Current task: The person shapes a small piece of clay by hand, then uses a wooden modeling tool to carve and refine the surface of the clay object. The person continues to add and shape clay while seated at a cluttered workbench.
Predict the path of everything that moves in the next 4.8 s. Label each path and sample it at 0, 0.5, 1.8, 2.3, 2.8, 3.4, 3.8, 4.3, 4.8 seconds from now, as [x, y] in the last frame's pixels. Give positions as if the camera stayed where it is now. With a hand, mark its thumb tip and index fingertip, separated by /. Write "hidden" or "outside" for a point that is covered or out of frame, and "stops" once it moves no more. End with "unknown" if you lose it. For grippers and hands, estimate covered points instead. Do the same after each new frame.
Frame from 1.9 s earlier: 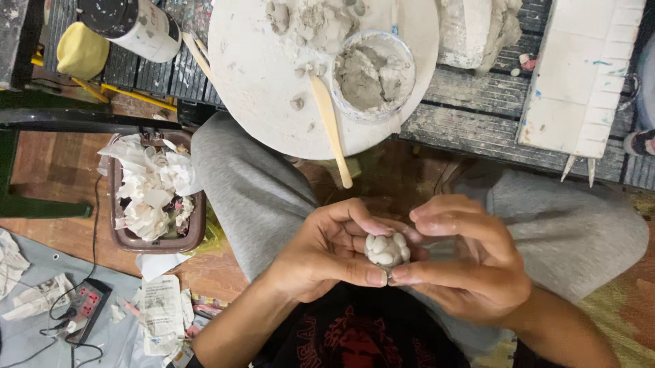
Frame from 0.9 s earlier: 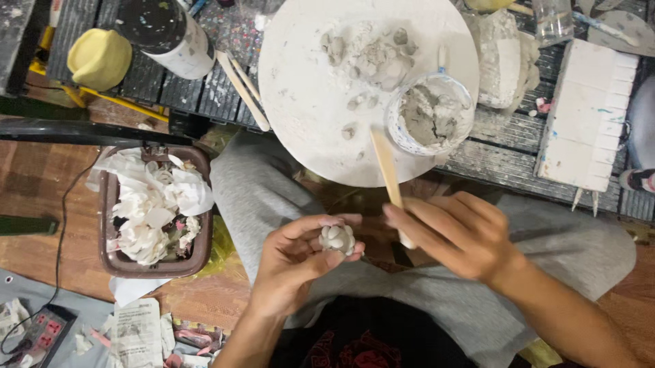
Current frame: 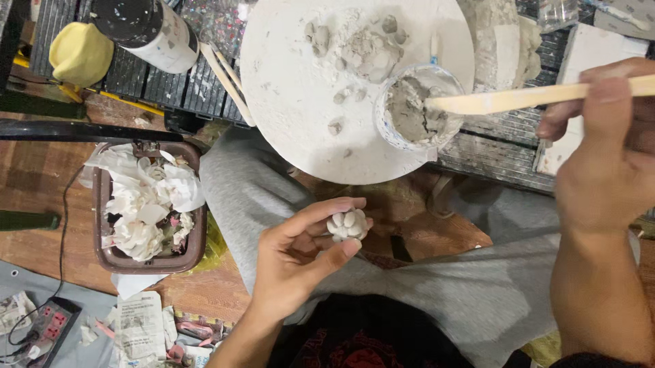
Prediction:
small gray clay figure: [349, 226] [373, 228] [396, 255] [400, 264] [395, 269] [393, 269] [398, 273] [402, 287] [405, 290]
flat wooden modeling knife: [548, 94] [537, 216] [544, 256] [545, 265] [533, 321] [518, 326] [526, 321] [546, 312] [552, 314]
left hand: [352, 247]/[349, 203] [374, 260]/[366, 193] [401, 287]/[400, 239] [397, 299]/[400, 239] [393, 302]/[397, 239] [393, 307]/[395, 245] [392, 306]/[400, 236] [397, 318]/[411, 249] [399, 325]/[411, 265]
right hand: [603, 105]/[589, 105] [592, 225]/[564, 220] [571, 235]/[547, 244] [573, 253]/[548, 264] [541, 356]/[536, 334] [543, 365]/[530, 340] [542, 350]/[547, 335] [579, 332]/[573, 322] [575, 325]/[571, 321]

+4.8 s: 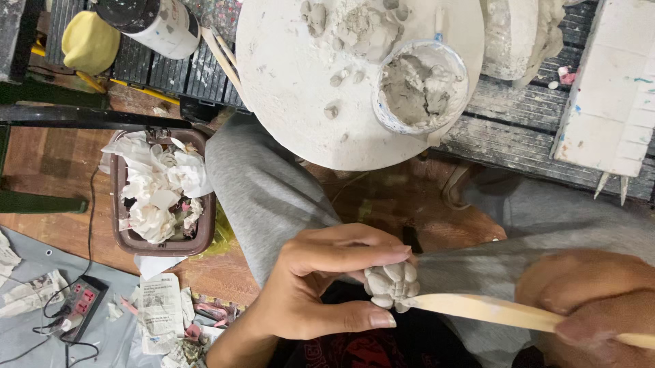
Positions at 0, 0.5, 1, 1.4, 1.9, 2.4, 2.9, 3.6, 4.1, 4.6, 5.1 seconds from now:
small gray clay figure: [392, 284] [391, 291] [391, 289] [392, 288] [391, 289] [389, 288] [390, 284] [385, 265] stops
flat wooden modeling knife: [537, 319] [536, 318] [540, 313] [543, 313] [539, 320] [535, 319] [542, 312] [531, 310] [520, 307] [515, 311] [526, 315]
left hand: [385, 319]/[398, 258] [384, 328]/[397, 266] [386, 329]/[398, 264] [387, 328]/[398, 265] [385, 329]/[396, 266] [387, 331]/[396, 268] [388, 325]/[398, 264] [409, 293]/[393, 235] [407, 291]/[393, 233] [405, 292]/[392, 237] [408, 294]/[404, 254]
right hand: [583, 329]/[578, 323] [575, 326]/[573, 320] [580, 325]/[580, 325] [590, 328]/[584, 324] [580, 332]/[575, 327] [573, 331]/[574, 329] [600, 331]/[586, 323] [589, 328]/[565, 306] [544, 334]/[524, 299] [531, 333]/[516, 304] [552, 340]/[538, 322]

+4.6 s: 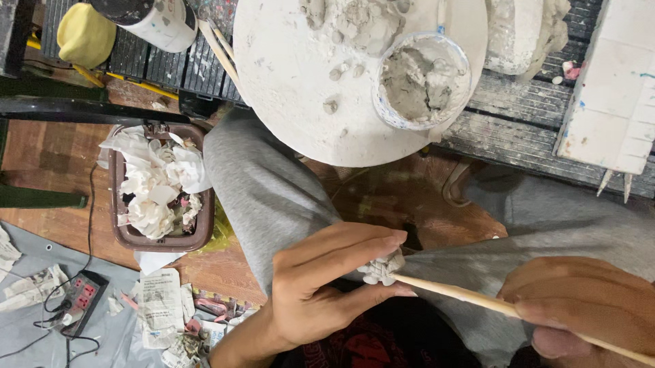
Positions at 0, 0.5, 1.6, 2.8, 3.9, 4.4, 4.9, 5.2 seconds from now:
small gray clay figure: [382, 267] [383, 267] [389, 275] [384, 268] [386, 245] [384, 249] [388, 250] [387, 253]
flat wooden modeling knife: [520, 312] [531, 315] [533, 295] [535, 302] [526, 277] [517, 286] [523, 282] [524, 281]
left hand: [407, 293]/[394, 236] [410, 294]/[406, 254] [415, 303]/[401, 247] [409, 297]/[397, 243] [400, 286]/[399, 216] [400, 279]/[401, 220] [405, 274]/[406, 225] [403, 275]/[405, 230]
right hand: [536, 335]/[521, 305] [557, 341]/[543, 323] [584, 304]/[551, 285] [592, 320]/[554, 301] [568, 287]/[535, 269] [540, 284]/[523, 268] [544, 278]/[524, 266] [540, 270]/[526, 258]

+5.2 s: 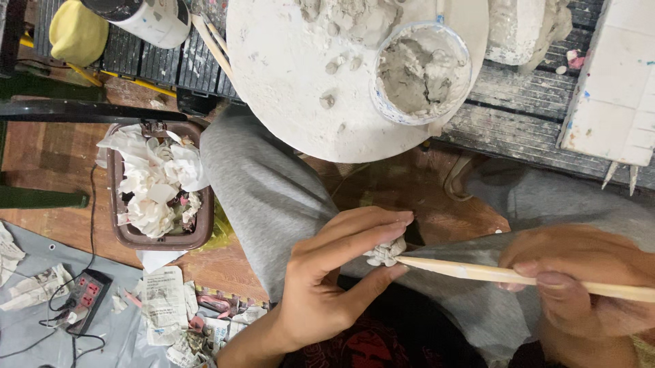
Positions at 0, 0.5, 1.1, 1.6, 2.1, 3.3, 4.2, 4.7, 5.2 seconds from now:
small gray clay figure: [385, 251] [385, 254] [387, 255] [385, 266] [389, 269] [394, 262] [382, 262] [387, 282] [388, 264]
flat wooden modeling knife: [526, 278] [523, 292] [529, 306] [521, 309] [537, 265] [535, 267] [517, 326] [525, 317] [515, 318]
left hand: [402, 274]/[403, 228] [402, 278]/[403, 228] [404, 279]/[407, 230] [406, 291]/[407, 244] [407, 303]/[416, 251] [393, 293]/[412, 234] [381, 288]/[393, 234] [380, 301]/[407, 249] [385, 290]/[405, 239]
right hand: [543, 267]/[528, 255] [545, 298]/[531, 281] [555, 320]/[533, 300] [557, 315]/[528, 299] [571, 251]/[549, 254] [563, 295]/[551, 275] [515, 348]/[520, 326] [526, 339]/[527, 318] [525, 344]/[526, 326]

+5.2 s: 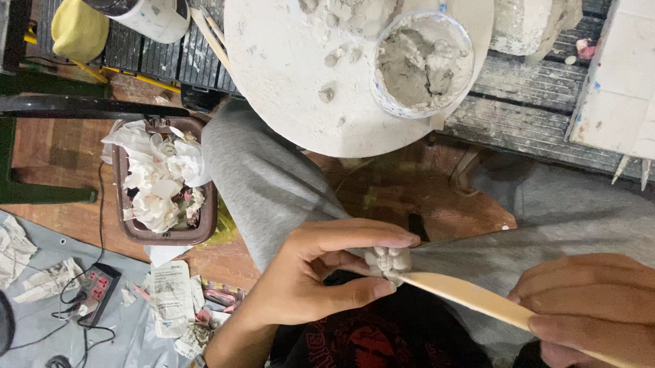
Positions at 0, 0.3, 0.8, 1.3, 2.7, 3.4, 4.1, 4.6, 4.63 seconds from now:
small gray clay figure: [388, 262] [388, 257] [383, 251] [377, 256] [396, 270] [390, 268] [376, 249] [379, 244] [380, 245]
flat wooden modeling knife: [520, 317] [515, 312] [538, 268] [526, 283] [537, 322] [533, 314] [522, 113] [484, 98] [483, 98]
left hand: [384, 288]/[405, 236] [383, 278]/[402, 232] [378, 280]/[387, 237] [402, 293]/[382, 254] [400, 302]/[409, 253] [393, 298]/[403, 259] [390, 280]/[394, 233] [388, 282]/[396, 225] [388, 280]/[396, 225]
right hand: [530, 343]/[532, 326] [516, 349]/[521, 320] [565, 267]/[545, 253] [571, 295]/[547, 275] [549, 350]/[553, 332] [569, 335]/[554, 307] [501, 117]/[517, 98] [466, 107]/[471, 83] [465, 106]/[471, 83]

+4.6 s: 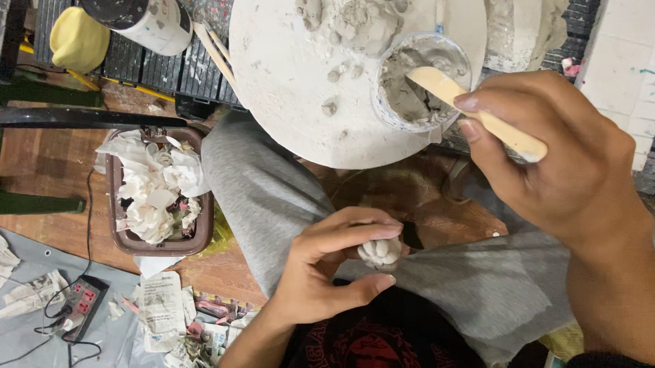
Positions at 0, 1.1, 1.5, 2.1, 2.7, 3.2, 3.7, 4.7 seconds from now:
small gray clay figure: [380, 251] [370, 247] [371, 248] [372, 253] [369, 263] [368, 265] [376, 278] [385, 271]
flat wooden modeling knife: [476, 112] [516, 232] [520, 242] [523, 272] [489, 322] [497, 337] [513, 281] [539, 277]
left hand: [387, 286]/[395, 232] [378, 280]/[374, 236] [378, 281]/[374, 238] [371, 281]/[374, 240] [366, 285]/[361, 249] [366, 290]/[357, 251] [377, 304]/[362, 275] [395, 297]/[376, 264]
right hand: [459, 120]/[464, 99] [545, 210]/[524, 211] [549, 227]/[528, 222] [579, 282]/[544, 269] [506, 340]/[514, 330] [526, 339]/[518, 324] [558, 268]/[529, 263] [588, 272]/[564, 274]

